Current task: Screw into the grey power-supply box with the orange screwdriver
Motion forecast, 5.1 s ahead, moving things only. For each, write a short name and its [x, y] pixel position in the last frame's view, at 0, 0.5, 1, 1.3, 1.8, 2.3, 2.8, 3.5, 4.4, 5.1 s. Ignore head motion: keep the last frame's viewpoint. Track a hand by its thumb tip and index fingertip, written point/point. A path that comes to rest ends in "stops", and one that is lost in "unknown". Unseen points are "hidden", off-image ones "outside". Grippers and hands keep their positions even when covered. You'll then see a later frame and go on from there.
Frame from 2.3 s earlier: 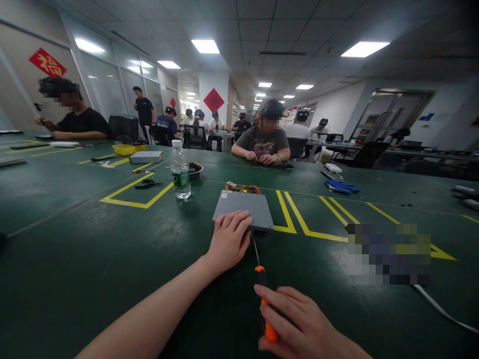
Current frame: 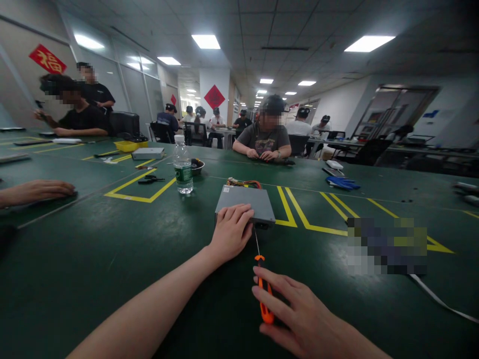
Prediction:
orange and black screwdriver: [263, 279] [260, 280] [278, 285] [289, 282] [283, 282] [280, 283] [279, 282] [275, 282] [268, 281] [269, 279]
right hand: [265, 322]/[255, 292] [267, 321]/[255, 293] [283, 323]/[270, 297] [296, 315]/[281, 293] [289, 321]/[278, 291] [285, 326]/[274, 292] [284, 322]/[275, 298] [278, 325]/[264, 297] [272, 320]/[265, 293] [273, 318]/[266, 293]

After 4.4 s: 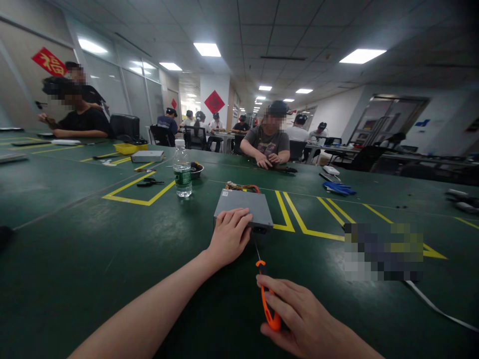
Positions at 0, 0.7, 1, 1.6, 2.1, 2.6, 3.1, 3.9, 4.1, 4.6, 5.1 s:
right hand: [270, 325]/[263, 298] [270, 323]/[263, 298] [269, 328]/[254, 298] [263, 329]/[250, 300] [267, 325]/[254, 301] [268, 323]/[254, 301] [269, 322]/[258, 300] [262, 326]/[254, 298] [263, 334]/[256, 295] [263, 328]/[252, 294] [266, 329]/[252, 297]

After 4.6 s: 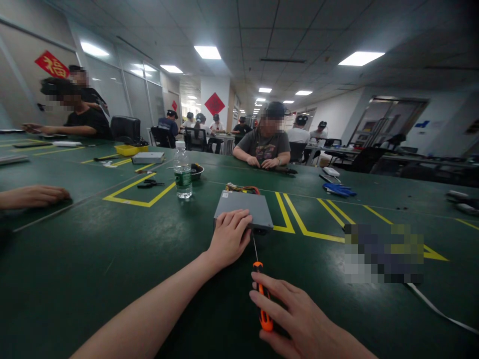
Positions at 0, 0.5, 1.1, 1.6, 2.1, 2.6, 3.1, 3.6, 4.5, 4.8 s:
orange and black screwdriver: [260, 285] [259, 285] [286, 292] [285, 286] [277, 287] stops
right hand: [263, 330]/[252, 296] [266, 331]/[252, 299] [291, 331]/[275, 303] [291, 326]/[276, 296] [279, 338]/[269, 297] [280, 333]/[268, 296] stops

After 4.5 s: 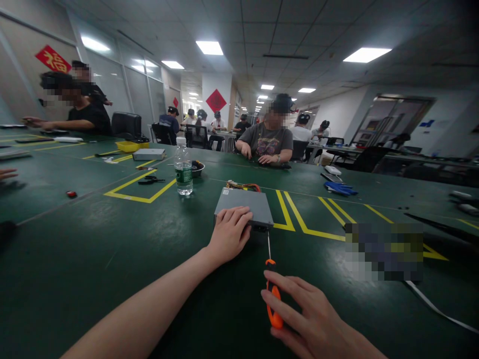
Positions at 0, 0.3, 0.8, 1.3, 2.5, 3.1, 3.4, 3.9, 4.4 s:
orange and black screwdriver: [272, 283] [273, 283] [275, 283] [274, 285] [277, 284] [266, 282] [260, 283] [256, 281] [254, 280]
right hand: [279, 325]/[263, 296] [277, 328]/[264, 294] [278, 326]/[264, 296] [275, 323]/[264, 301] [280, 325]/[273, 298] [271, 323]/[262, 295] [261, 325]/[252, 298] [259, 324]/[249, 295] [255, 319]/[250, 291]

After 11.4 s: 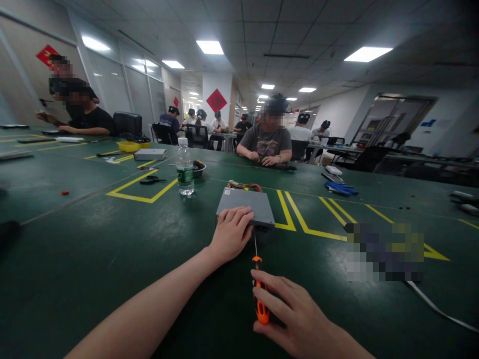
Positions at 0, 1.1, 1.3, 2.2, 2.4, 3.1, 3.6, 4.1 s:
orange and black screwdriver: [259, 280] [286, 281] [287, 281] [272, 284] [276, 283] [287, 282] [289, 284] [296, 280]
right hand: [262, 321]/[253, 292] [293, 311]/[276, 292] [292, 315]/[276, 292] [268, 326]/[265, 297] [271, 327]/[266, 295] [283, 304]/[277, 295] [286, 287]/[285, 294] [282, 282]/[291, 276]

